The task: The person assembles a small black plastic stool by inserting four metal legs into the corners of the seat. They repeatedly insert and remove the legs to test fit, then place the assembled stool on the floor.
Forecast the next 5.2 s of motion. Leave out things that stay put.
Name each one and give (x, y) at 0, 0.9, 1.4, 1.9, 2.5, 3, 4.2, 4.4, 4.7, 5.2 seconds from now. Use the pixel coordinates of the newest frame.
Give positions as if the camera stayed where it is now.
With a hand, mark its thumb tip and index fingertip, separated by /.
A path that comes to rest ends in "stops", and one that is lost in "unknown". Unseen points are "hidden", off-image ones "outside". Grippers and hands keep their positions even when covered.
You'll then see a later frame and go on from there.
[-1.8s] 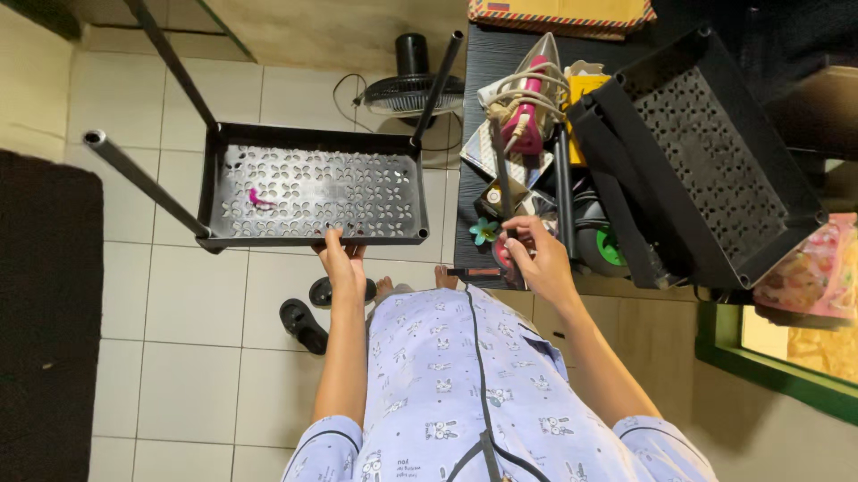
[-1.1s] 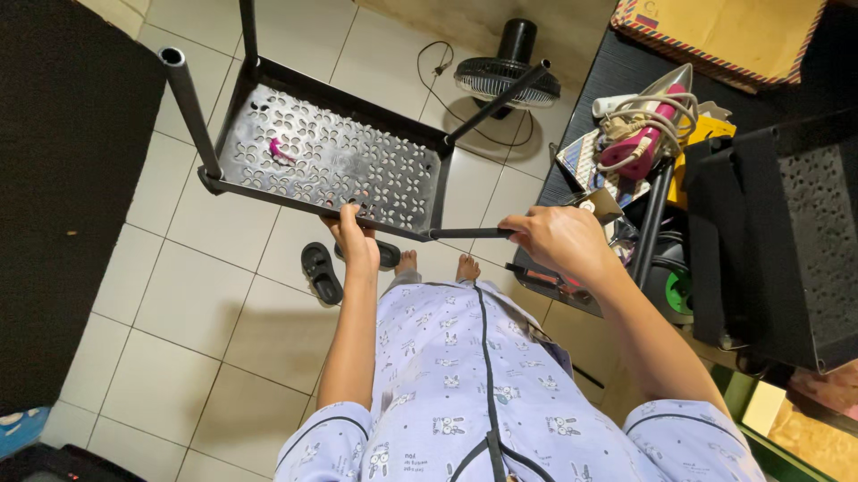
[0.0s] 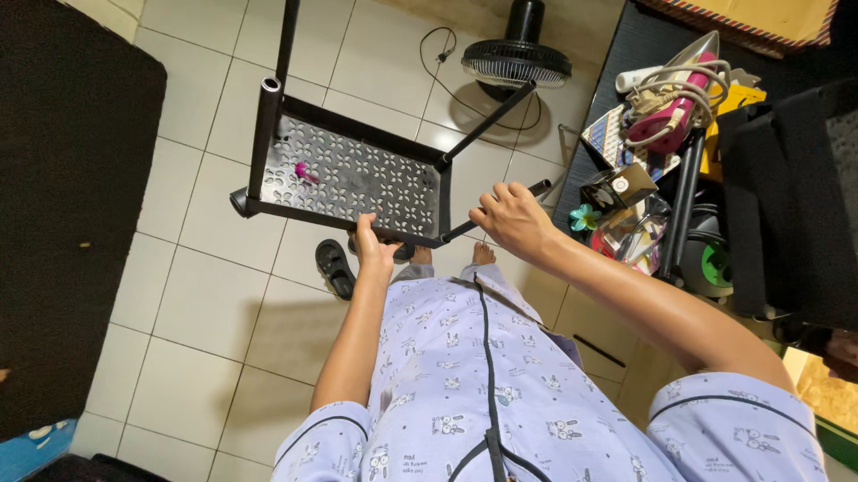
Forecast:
black perforated tray with upright legs: (351, 174) (349, 168) (349, 165) (359, 172) (361, 167) (362, 170) (395, 185) (400, 209) (416, 229) (389, 192)
black tube leg: (496, 212) (496, 218) (492, 224) (500, 221) (500, 226) (502, 225) (519, 226) (523, 218) (533, 201) (448, 233)
left hand: (372, 215)/(367, 209) (370, 213)/(359, 210) (371, 210)/(359, 208) (381, 216)/(372, 211) (381, 215)/(372, 210) (382, 216)/(370, 212) (323, 246)/(317, 242) (323, 236)/(310, 233) (352, 253)/(349, 252) (378, 249)/(360, 255)
right hand: (491, 219)/(489, 216) (481, 230)/(483, 226) (463, 235)/(475, 228) (471, 221)/(480, 228) (471, 234)/(480, 238) (467, 233)/(473, 233) (496, 229)/(501, 226) (500, 223)/(507, 219) (496, 213)/(501, 209) (437, 275)/(436, 271)

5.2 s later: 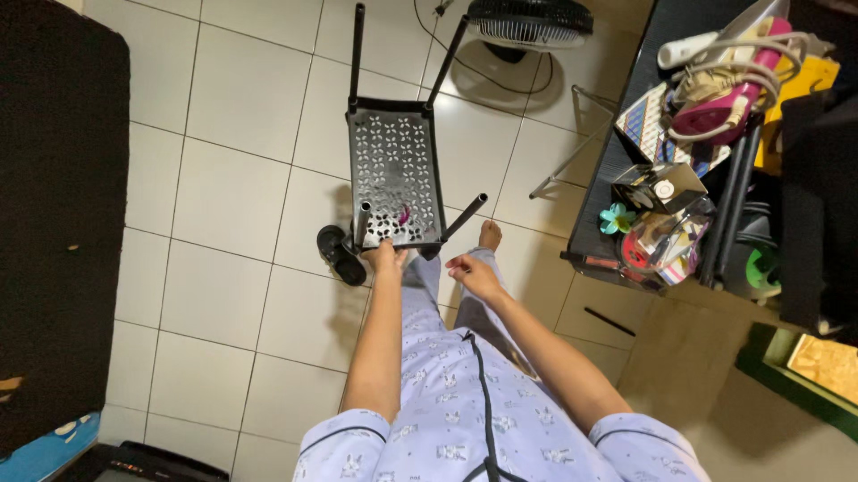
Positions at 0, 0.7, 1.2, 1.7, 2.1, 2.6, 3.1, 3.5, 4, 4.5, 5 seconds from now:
black perforated tray with upright legs: (395, 174) (417, 187) (431, 214) (421, 194) (408, 211) stops
black tube leg: (464, 218) (500, 232) (510, 231) (484, 192) (476, 182) (476, 182) (476, 182) hidden hidden hidden hidden
black perforated plastic tray: (831, 187) (831, 187) (831, 187) (831, 187) (831, 187) (831, 187) (831, 187) (831, 187) (771, 244) (751, 254) (706, 229)
left hand: (389, 238)/(368, 244) (432, 258)/(430, 256) (381, 222)/(360, 213) (383, 234)/(381, 229) (387, 242)/(373, 227) (408, 272)/(392, 258) (451, 252)/(444, 236) (547, 223)/(555, 215) (769, 154)/(780, 112) (741, 163)/(724, 151) (613, 185)/(605, 167)
right hand: (454, 265)/(452, 260) (453, 240)/(452, 244) (477, 240)/(477, 240) (483, 236)/(489, 236) (479, 246)/(486, 240) (463, 261)/(468, 242) (471, 271)/(472, 249) (657, 323)/(672, 294) (857, 375)/outside (803, 367)/outside (844, 337)/outside

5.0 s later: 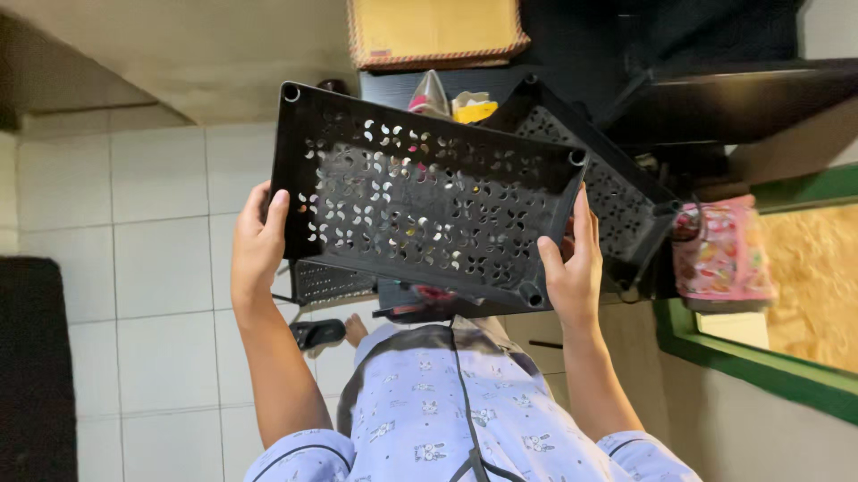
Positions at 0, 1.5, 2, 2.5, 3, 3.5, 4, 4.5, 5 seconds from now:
black perforated plastic tray: (426, 198) (364, 266) (372, 267) (383, 270) (380, 274) (376, 279) (385, 280) (388, 279) (399, 287)
left hand: (283, 193)/(289, 182) (336, 312)/(327, 301) (334, 316)/(328, 307) (340, 319)/(331, 307) (343, 321)/(335, 311) (332, 271)/(329, 256) (336, 274)/(338, 262) (334, 274)/(341, 267) (343, 276)/(343, 273)
right hand: (541, 239)/(580, 185) (339, 305)/(334, 303) (348, 308)/(340, 305) (353, 314)/(348, 308) (332, 256)/(319, 248) (338, 259)/(325, 257) (335, 264)/(321, 262) (340, 267)/(329, 267) (343, 278)/(331, 274)

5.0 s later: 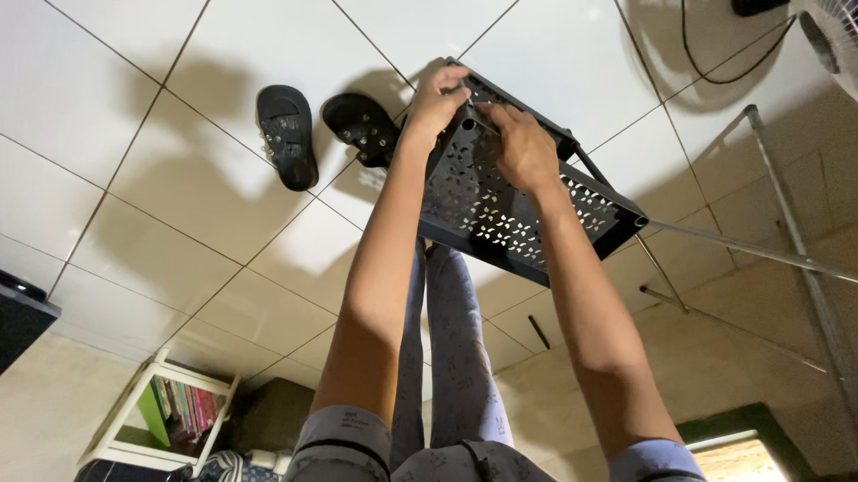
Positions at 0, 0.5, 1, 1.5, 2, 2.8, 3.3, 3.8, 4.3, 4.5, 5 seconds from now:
black perforated plastic tray: (520, 204) (506, 230) (509, 238) (517, 230) (510, 229) (522, 193) (529, 162) (528, 167) (526, 173) (528, 173) (522, 180)
left hand: (465, 89)/(464, 76) (453, 134)/(452, 123) (449, 145)/(447, 132) (455, 126)/(461, 125) (456, 111)/(458, 120) (410, 158)/(420, 158) (410, 162)/(420, 136) (414, 162)/(421, 134) (419, 164)/(423, 138) (413, 165)/(420, 136) (403, 166)/(412, 144)
right hand: (495, 143)/(481, 106) (489, 182)/(471, 143) (492, 190)/(467, 150) (452, 168)/(472, 122) (456, 158)/(471, 120) (475, 154)/(504, 127) (450, 196)/(440, 171) (445, 190)/(437, 169) (446, 190)/(437, 172) (448, 195)/(438, 172) (439, 197)/(429, 177)

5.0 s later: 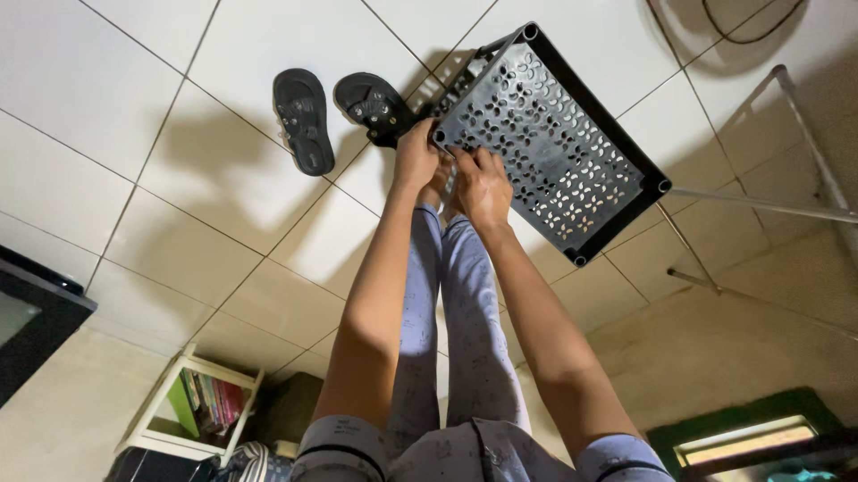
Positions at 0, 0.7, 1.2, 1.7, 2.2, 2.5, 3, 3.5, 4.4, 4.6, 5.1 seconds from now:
black perforated tray with upright legs: hidden hidden hidden hidden hidden hidden hidden hidden (539, 4) (523, 15) (517, 54)
black perforated plastic tray: (552, 145) (496, 95) (484, 20) (461, 10) (466, 11) (480, 13) (472, 17) (454, 12) (470, 49) (478, 46) (443, 109)
left hand: (428, 140)/(436, 116) (393, 97)/(390, 82) (496, 139)/(428, 112) (489, 132)/(462, 106) (500, 137)/(482, 106) (517, 143)/(501, 110) (518, 147)/(506, 118) (508, 133)/(511, 123) (515, 156)/(466, 119) (551, 148)/(561, 87) (558, 151)/(571, 133)
right hand: (464, 168)/(453, 147) (553, 198)/(576, 191) (539, 162)/(552, 141) (523, 166)/(527, 138) (520, 167)/(537, 126) (532, 175)/(559, 124) (542, 177)/(558, 127) (542, 155)/(540, 136) (524, 176)/(526, 164) (511, 179)/(517, 168) (571, 194)/(575, 161)

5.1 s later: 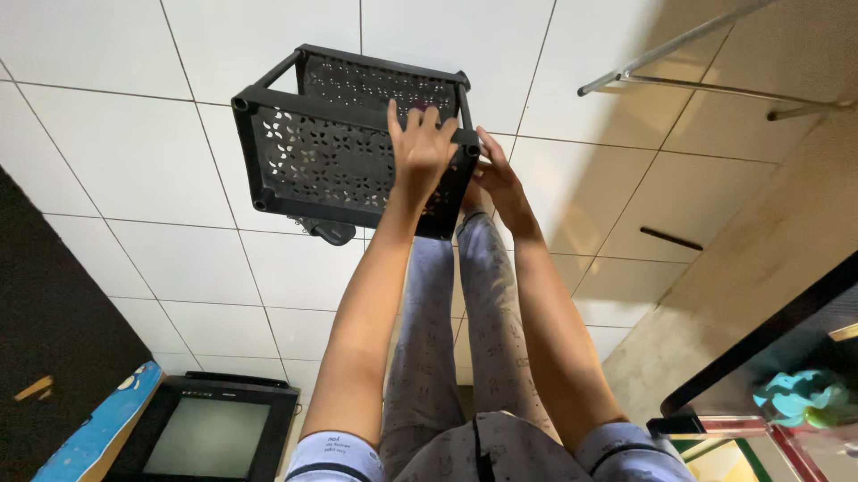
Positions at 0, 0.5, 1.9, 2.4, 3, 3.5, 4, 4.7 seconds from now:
black perforated tray with upright legs: (379, 88) (364, 113) (336, 149) hidden hidden (225, 310) stops
black tube leg: (464, 110) (448, 116) hidden hidden hidden hidden hidden hidden
black perforated plastic tray: (355, 163) (339, 188) (326, 198) (318, 186) (264, 221) (264, 285) stops
black sandal: (330, 230) (330, 230) (330, 230) (330, 230) (330, 230) (330, 230) (312, 247) (333, 244)
black sandal: (346, 187) (346, 187) (346, 187) (346, 187) (346, 187) (346, 187) (391, 212) (356, 244)
left hand: (454, 141)/(452, 121) (429, 142)/(430, 126) (281, 203)/(238, 180) (302, 211)/(270, 182) (322, 212)/(295, 201) (386, 264)/(372, 260) (407, 247)/(390, 248) (422, 246)/(417, 242)
right hand: (485, 172)/(477, 140) (459, 144)/(449, 135) (454, 199)/(481, 164) (484, 157)/(505, 111) (423, 204)/(415, 178) (415, 282)/(406, 263) (431, 236)/(420, 220) (403, 243)/(396, 242)

